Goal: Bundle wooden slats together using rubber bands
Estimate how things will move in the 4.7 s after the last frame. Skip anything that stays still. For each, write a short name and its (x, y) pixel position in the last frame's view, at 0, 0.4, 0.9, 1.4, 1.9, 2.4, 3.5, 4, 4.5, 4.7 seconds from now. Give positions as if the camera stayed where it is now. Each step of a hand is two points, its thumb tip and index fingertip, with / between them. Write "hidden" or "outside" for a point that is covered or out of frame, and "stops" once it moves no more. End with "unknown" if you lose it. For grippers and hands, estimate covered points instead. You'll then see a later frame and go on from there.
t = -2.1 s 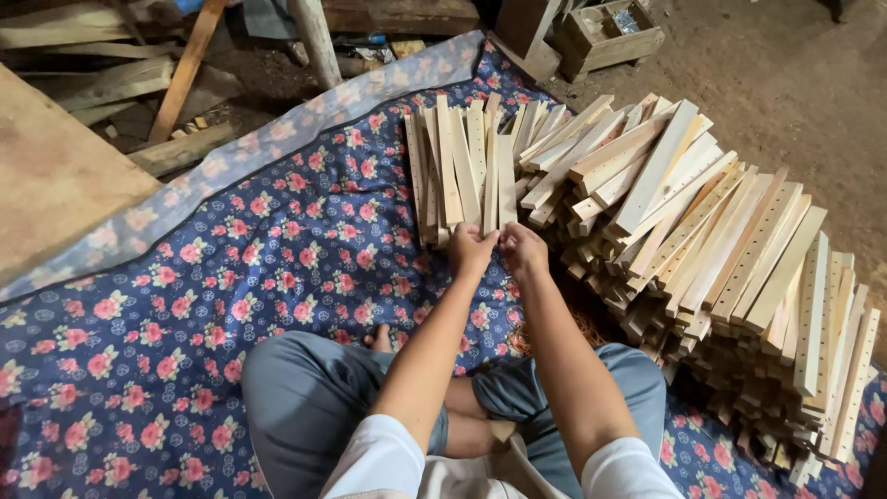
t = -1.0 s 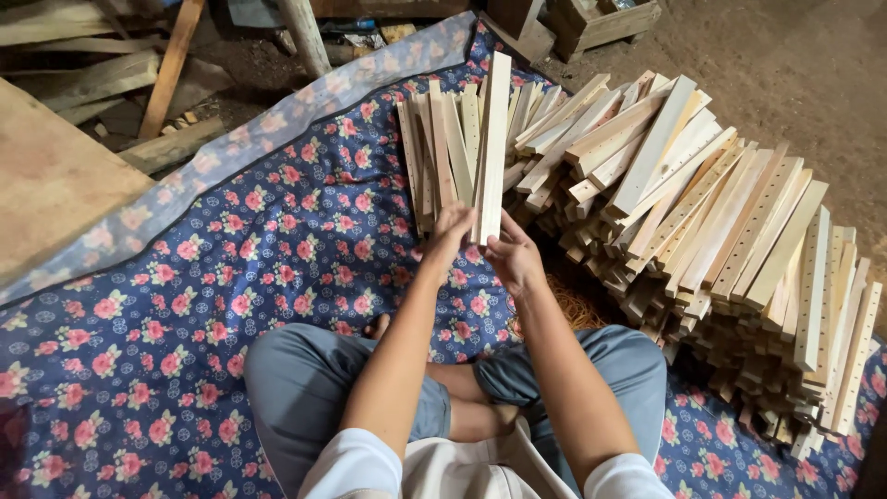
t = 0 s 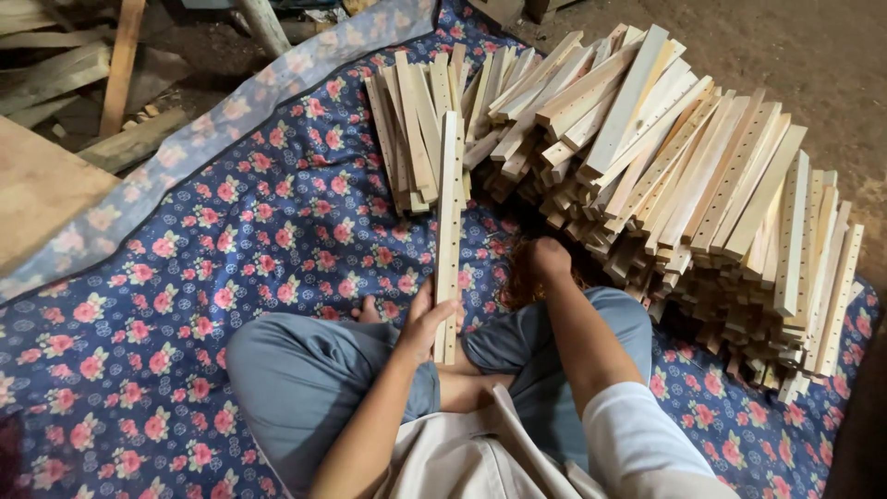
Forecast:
bundle of pale wooden slats: (449, 238) (463, 243) (469, 263) (480, 301) (482, 305) (475, 302) (462, 295) (456, 295) (398, 242) (367, 266)
yellow rubber band: hidden hidden (509, 254) (574, 196) (553, 224) (537, 253) (533, 273) (529, 266) (318, 185) (270, 245)
left hand: (456, 302)/(450, 279) (465, 306)/(463, 281) (463, 314)/(473, 300) (449, 365)/(470, 353) (487, 360)/(471, 283) (479, 324)/(470, 288) (459, 303)/(456, 278) (456, 301)/(458, 275) (416, 228)/(401, 218) (369, 240)/(353, 246)
right hand: (533, 260)/(534, 258) (523, 252)/(529, 248) (522, 227)/(530, 216) (548, 201)/(566, 164) (537, 249)/(550, 200) (539, 283)/(541, 192) (575, 283)/(654, 165) (529, 280)/(517, 205) (508, 268)/(512, 265) (514, 273)/(519, 276)

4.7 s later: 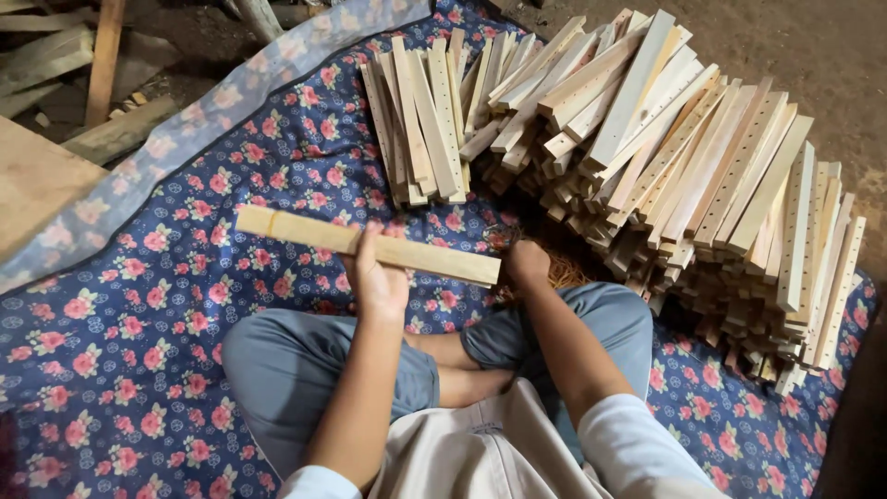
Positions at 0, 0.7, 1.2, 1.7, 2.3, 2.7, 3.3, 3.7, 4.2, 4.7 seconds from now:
bundle of pale wooden slats: (369, 245) (396, 230) (398, 235) (440, 234) (373, 232) (395, 238) (450, 271) (493, 259) (468, 275) (473, 284)
yellow rubber band: (270, 223) (297, 218) (308, 216) (412, 189) (265, 218) (294, 228) (324, 265) (345, 290) (372, 322) hidden
yellow rubber band: hidden hidden hidden (490, 249) (563, 242) (496, 242) (527, 265) (540, 240) (538, 251) (548, 261)
left hand: (371, 219)/(355, 226) (429, 230)/(386, 214) (443, 239)/(398, 218) (490, 262)/(462, 244) (380, 203)/(365, 213) (388, 209)/(384, 218) (502, 270)/(539, 221) (532, 268)/(513, 225) (522, 259)/(541, 212) (523, 280)/(546, 220)
right hand: (516, 256)/(521, 259) (547, 224)/(545, 216) (536, 231)/(538, 220) (488, 258)/(494, 239) (538, 263)/(563, 246) (479, 261)/(493, 235) (527, 276)/(552, 217) (596, 252)/(606, 186) (563, 274)/(649, 167) (560, 256)/(579, 167)

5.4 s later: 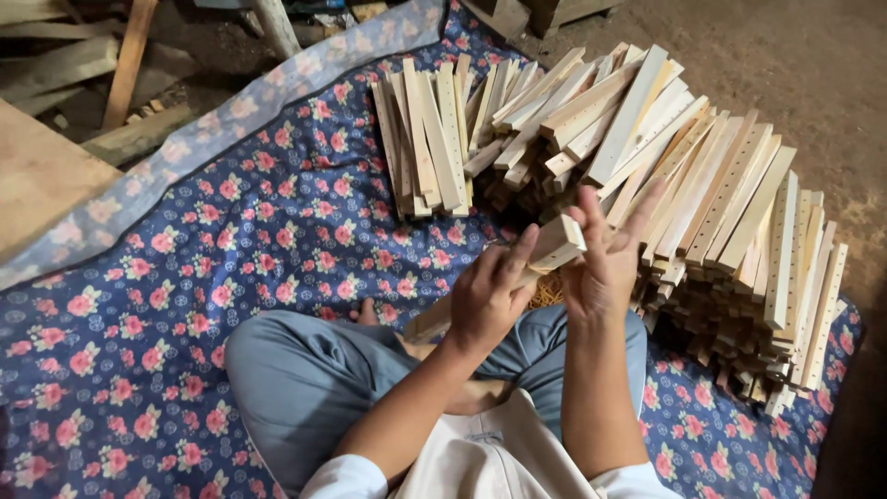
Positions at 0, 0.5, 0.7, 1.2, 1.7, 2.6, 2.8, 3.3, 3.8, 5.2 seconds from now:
bundle of pale wooden slats: (496, 281) (487, 279) (490, 281) (484, 298) (536, 267) (508, 295) (490, 237) (505, 227) (510, 215) (501, 173)
yellow rubber band: hidden hidden hidden hidden hidden (477, 394) (518, 340) (511, 331) (509, 322) hidden
yellow rubber band: (557, 254) (589, 238) (582, 239) hidden hidden (540, 228) (476, 148) (498, 137) (510, 122) (500, 95)
left hand: (530, 268)/(533, 231) (523, 263)/(545, 230) (527, 267)/(547, 233) (528, 285)/(534, 233) (541, 279)/(525, 213) (530, 201)/(547, 208) (454, 132)/(482, 143) (500, 148)/(502, 163) (513, 135)/(511, 145) (498, 235)/(484, 204)
right hand: (595, 225)/(660, 186) (570, 244)/(696, 203) (570, 240)/(678, 175) (553, 251)/(545, 180) (541, 232)/(544, 219) (547, 228)/(551, 202) (526, 275)/(527, 221) (516, 286)/(515, 249) (518, 273)/(518, 240) (497, 269)/(513, 234)

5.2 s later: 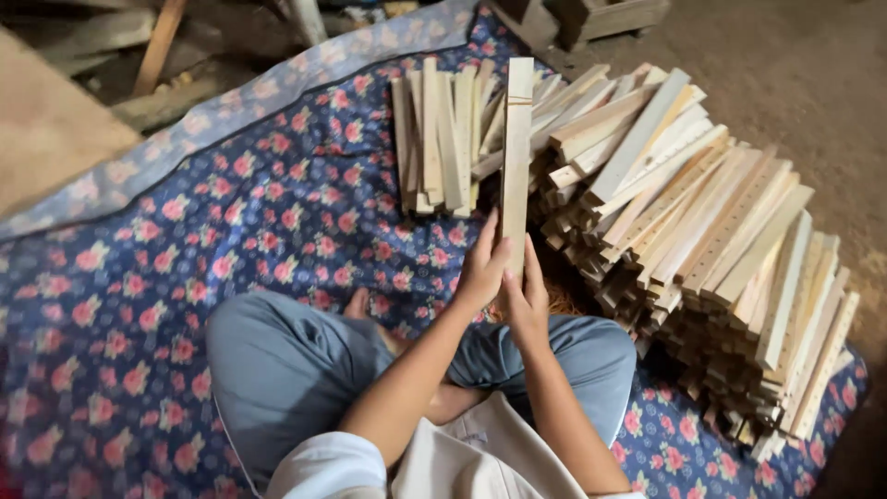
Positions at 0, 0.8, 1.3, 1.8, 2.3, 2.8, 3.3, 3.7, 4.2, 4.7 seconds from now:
bundle of pale wooden slats: (516, 177) (245, 211) (255, 220) (270, 226) stops
bundle of pale wooden slats: (449, 141) (449, 141) (449, 141) (449, 141) (449, 141) (449, 141) (446, 138) (466, 118) (469, 137) (464, 188)
yellow rubber band: (520, 101) (213, 176) (221, 189) hidden hidden hidden hidden hidden hidden hidden
left hand: (509, 238)/(497, 208) (295, 255)/(269, 240) (296, 248)/(262, 242) (338, 222)/(324, 197) (456, 217)/(455, 204) (458, 210)/(450, 203) (453, 204)/(445, 201) (465, 204)/(456, 194) (470, 206)/(455, 195) (485, 234)/(474, 234)
right hand: (506, 272)/(524, 239) (295, 272)/(284, 241) (295, 279)/(293, 245) (350, 240)/(348, 204) (495, 220)/(502, 193) (462, 202)/(472, 199) (460, 199)/(466, 204) (473, 201)/(473, 206) (472, 201)/(477, 194) (526, 273)/(527, 264)

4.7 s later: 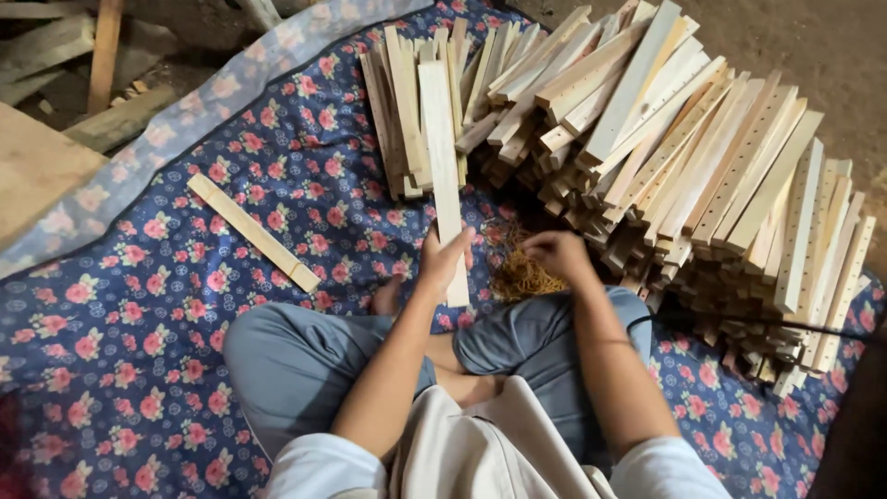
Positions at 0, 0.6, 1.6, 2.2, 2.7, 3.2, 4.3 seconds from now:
bundle of pale wooden slats: (445, 184) (473, 209) (515, 277) (534, 302) (548, 307) (570, 304) (547, 248)
yellow rubber band: hidden hidden (647, 182) (628, 210) (619, 217) (636, 242) (596, 169)
left hand: (474, 229)/(463, 228) (473, 246)/(484, 257) (485, 315)/(486, 320) (522, 331)/(516, 299) (531, 333)/(531, 303) (544, 339)/(551, 307) (534, 289)/(523, 269)
right hand: (524, 257)/(523, 247) (513, 251)/(513, 248) (629, 195)/(651, 181) (604, 233)/(598, 204) (615, 242)/(608, 204) (705, 225)/(699, 172) (682, 169)/(623, 122)

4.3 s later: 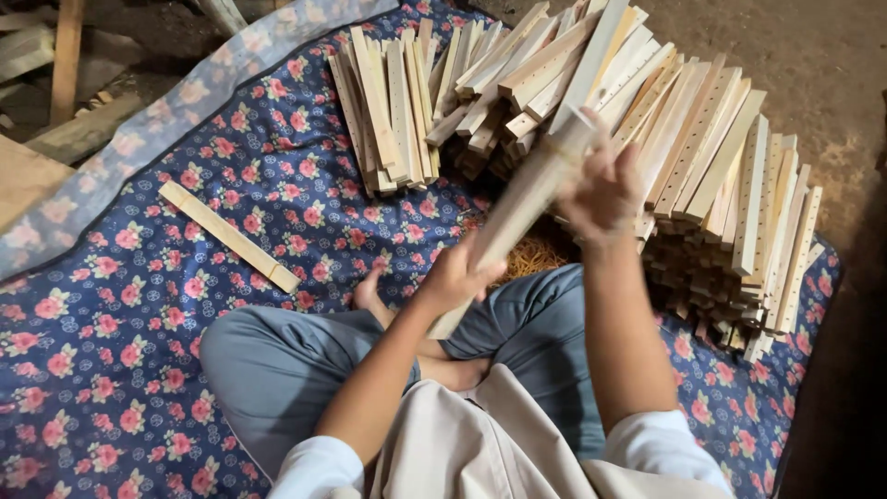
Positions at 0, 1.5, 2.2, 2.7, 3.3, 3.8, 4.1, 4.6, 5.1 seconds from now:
bundle of pale wooden slats: (513, 222) (415, 178) (399, 197) (430, 210) (466, 216) (386, 195) (385, 186) (441, 132) (478, 199)
yellow rubber band: (559, 151) (340, 91) (295, 159) (321, 177) (360, 181) (233, 175) (234, 156) (402, 45) (466, 97)
yellow rubber band: hidden hidden (567, 238) (524, 235) (537, 243) (543, 219) (548, 226) hidden hidden
left hand: (507, 269)/(496, 251) (448, 178)/(437, 185) (414, 179)/(416, 188) (431, 178)/(447, 196) (429, 184)/(453, 196) (405, 176)/(422, 183) (425, 178)/(426, 178) (482, 176)/(472, 182) (498, 206)/(486, 215)
right hand: (636, 146)/(581, 106) (539, 243)/(537, 239) (569, 233)/(587, 233) (505, 245)/(549, 200) (581, 230)/(600, 211) (591, 249)/(639, 186) (548, 236)/(656, 201) (496, 256)/(487, 225) (462, 298)/(477, 251)

